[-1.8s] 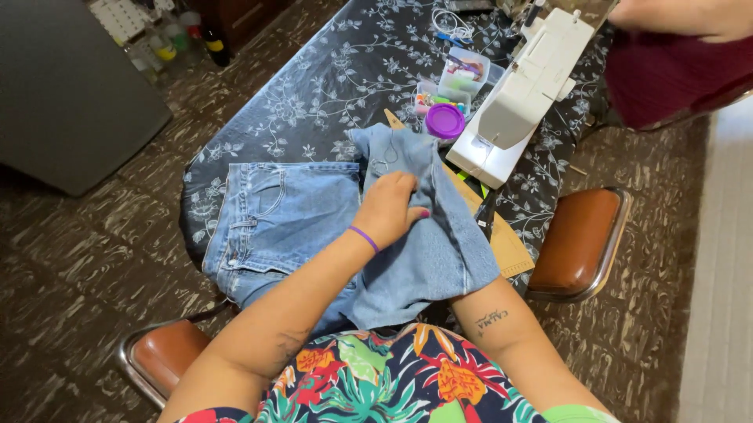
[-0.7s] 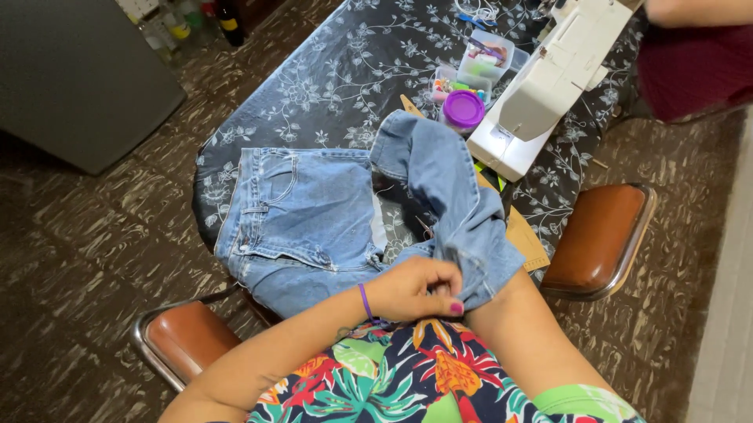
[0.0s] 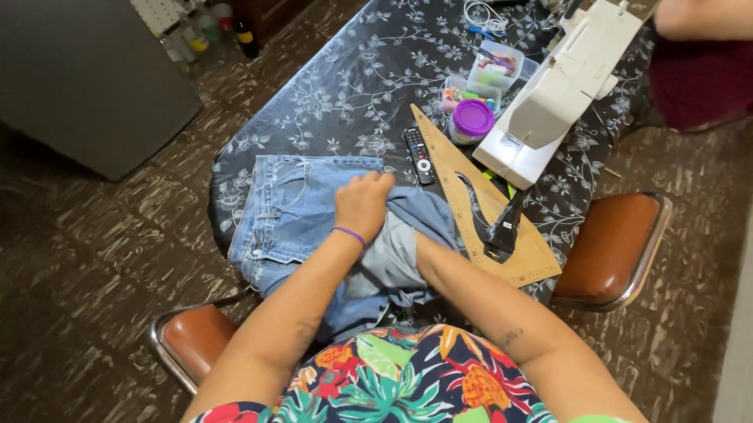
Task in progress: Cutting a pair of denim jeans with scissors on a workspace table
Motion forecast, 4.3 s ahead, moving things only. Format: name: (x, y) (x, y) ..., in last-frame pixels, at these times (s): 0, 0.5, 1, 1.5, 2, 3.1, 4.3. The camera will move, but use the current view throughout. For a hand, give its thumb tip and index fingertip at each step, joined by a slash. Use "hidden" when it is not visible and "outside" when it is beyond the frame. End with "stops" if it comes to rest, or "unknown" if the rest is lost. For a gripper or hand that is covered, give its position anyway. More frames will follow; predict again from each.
cut-off denim jeans leg: (402, 241) (391, 256) (388, 245) (373, 185) (378, 217) (391, 242) (374, 216)
left hand: (379, 191)/(388, 189) (346, 203)/(356, 198) (292, 226)/(300, 222) (342, 233)/(344, 227) (345, 217)/(346, 208) (343, 222)/(351, 214) (388, 202)/(381, 168)
right hand: (447, 332)/(434, 325) (421, 284)/(406, 279) (534, 242)/(518, 241) (403, 120)/(425, 55) (414, 229)/(420, 226) (434, 253)/(408, 230) (411, 267)/(418, 272)

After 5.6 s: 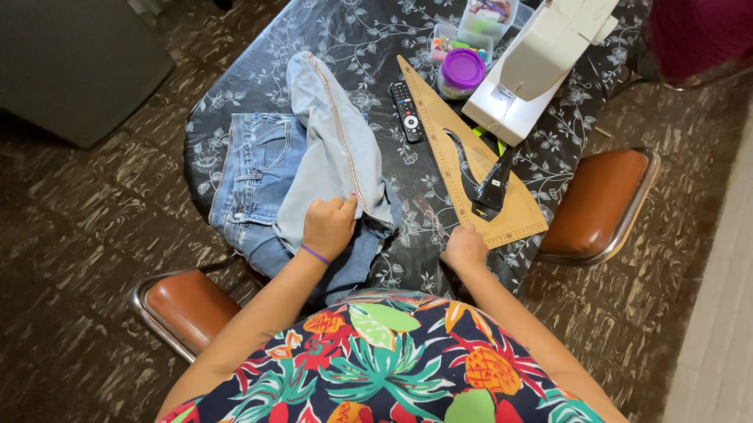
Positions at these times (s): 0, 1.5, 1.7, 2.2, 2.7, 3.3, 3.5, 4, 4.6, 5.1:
metal scissors: (444, 233) (376, 224) (376, 224) (380, 228) (378, 227) (378, 230) (378, 228) (378, 225) (372, 217) (373, 217)
left hand: (350, 208)/(354, 200) (353, 209)/(350, 216) (353, 208)/(350, 216) (356, 207)/(355, 215) (353, 210)/(353, 215) (349, 210)/(350, 212) (345, 210)/(349, 209) (350, 211)/(352, 214) stops
right hand: (453, 249)/(458, 239) (361, 225)/(369, 239) (361, 227)/(371, 240) (366, 232)/(377, 242) (366, 238)/(373, 244) (364, 243)/(372, 245) (364, 242)/(371, 244) (366, 230)/(374, 242) (362, 220)/(366, 231) (364, 219)/(369, 234)

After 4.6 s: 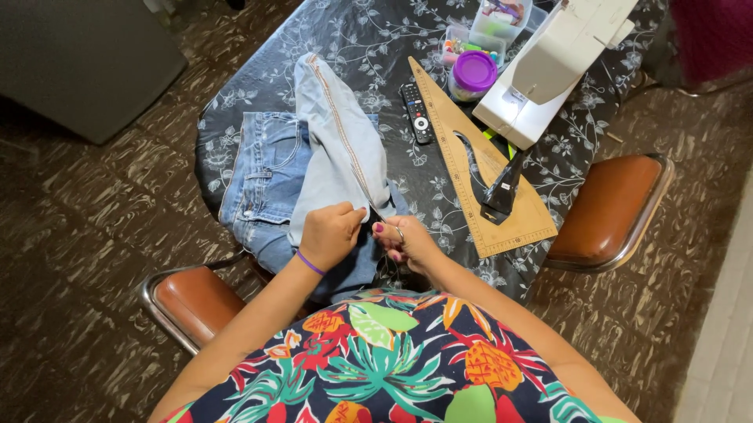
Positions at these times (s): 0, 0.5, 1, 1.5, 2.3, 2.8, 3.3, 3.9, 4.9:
left hand: (361, 215)/(364, 217) (361, 217)/(362, 219) (352, 221)/(358, 219) (346, 229)/(355, 224) (352, 233)/(360, 226) (346, 233)/(354, 227) (351, 241)/(360, 236) (347, 240)/(356, 235) (348, 247)/(356, 244)
right hand: (373, 223)/(377, 234) (375, 222)/(379, 237) (377, 229)/(385, 245) (376, 231)/(376, 243) (369, 226)/(375, 240) (371, 229)/(377, 241) (369, 208)/(365, 225) (369, 218)/(373, 231) (368, 205)/(369, 219)

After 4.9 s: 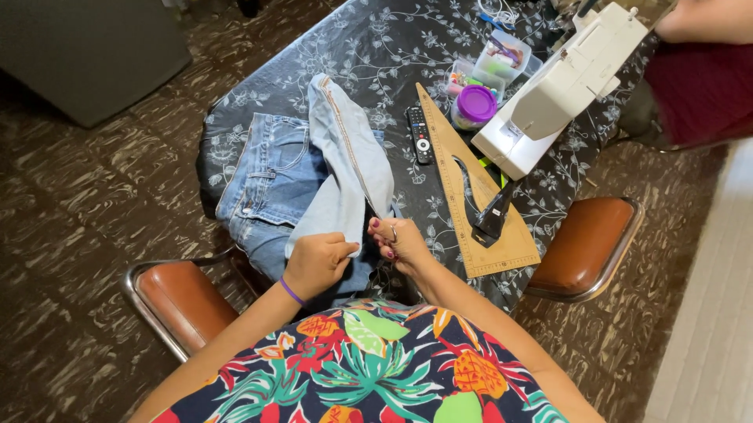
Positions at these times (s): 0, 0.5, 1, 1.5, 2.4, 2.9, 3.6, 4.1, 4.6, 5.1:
left hand: (348, 253)/(356, 251) (352, 265)/(351, 261) (360, 217)/(356, 199) (352, 202)/(355, 201) (351, 203)/(352, 204) (350, 207)/(352, 206) (351, 208)/(351, 211) (352, 212)/(351, 214) stops
right hand: (370, 215)/(368, 229) (370, 230)/(375, 241) (369, 231)/(374, 241) (364, 221)/(370, 236) (361, 226)/(368, 236) (357, 232)/(365, 239) (359, 219)/(365, 229) (360, 212)/(367, 225) (358, 207)/(363, 219) (358, 216)/(367, 223)

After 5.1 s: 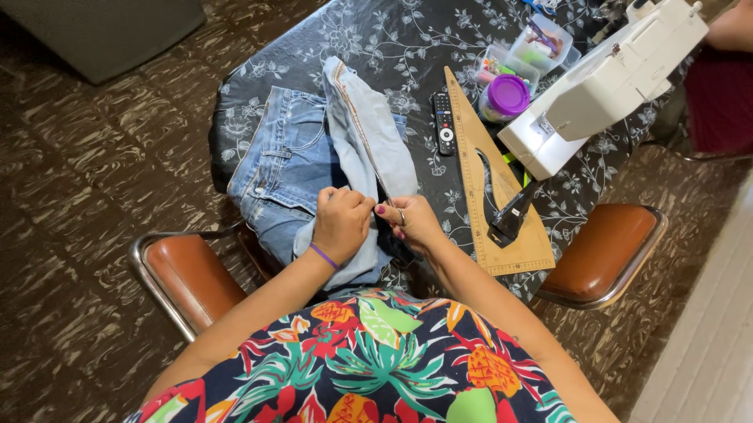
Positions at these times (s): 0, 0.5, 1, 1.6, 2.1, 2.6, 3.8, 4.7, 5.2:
metal scissors: (389, 202) (388, 188) (387, 193) (384, 189) (385, 190) (386, 191) (386, 182) (385, 186) (390, 191)
left hand: (370, 207)/(371, 208) (369, 209)/(373, 208) (368, 211)/(371, 211) (367, 221)/(369, 220) (367, 221)/(369, 223) (365, 224)/(367, 226) (365, 232)/(366, 234) (368, 241)/(370, 242) (365, 243)/(367, 245)
right hand: (376, 206)/(384, 214) (376, 185)/(379, 198) (374, 197)/(383, 206) (369, 193)/(381, 202) (372, 192)/(385, 203) (373, 199)/(383, 204) (374, 190)/(385, 196) (370, 195)/(381, 197) (375, 202)/(386, 200)

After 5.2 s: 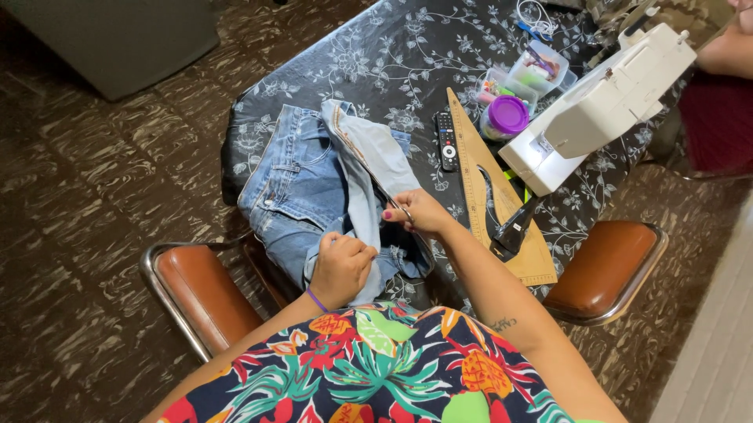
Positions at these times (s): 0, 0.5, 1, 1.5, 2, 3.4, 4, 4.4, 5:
cut-off denim jeans leg: (373, 186) (376, 194) (378, 201) (374, 214) (378, 231) (369, 203) (383, 227) (391, 195) (401, 197)
metal scissors: (395, 204) (433, 214) (444, 195) (428, 239) (440, 252) (493, 253) (489, 259) (486, 249) (454, 246)
left hand: (371, 255)/(372, 256) (375, 270)/(380, 270) (312, 141)/(304, 137) (335, 161)/(339, 169) (349, 213)/(347, 214) (267, 91)/(268, 97) (324, 232)/(318, 209) (330, 71)/(338, 17) (406, 260)/(401, 243)
right hand: (381, 216)/(390, 214) (405, 241)/(430, 213) (423, 216)/(441, 210) (410, 263)/(423, 253) (422, 273)/(434, 265) (465, 266)/(483, 261) (462, 275)/(478, 269) (460, 264)/(477, 259) (433, 253)/(445, 243)

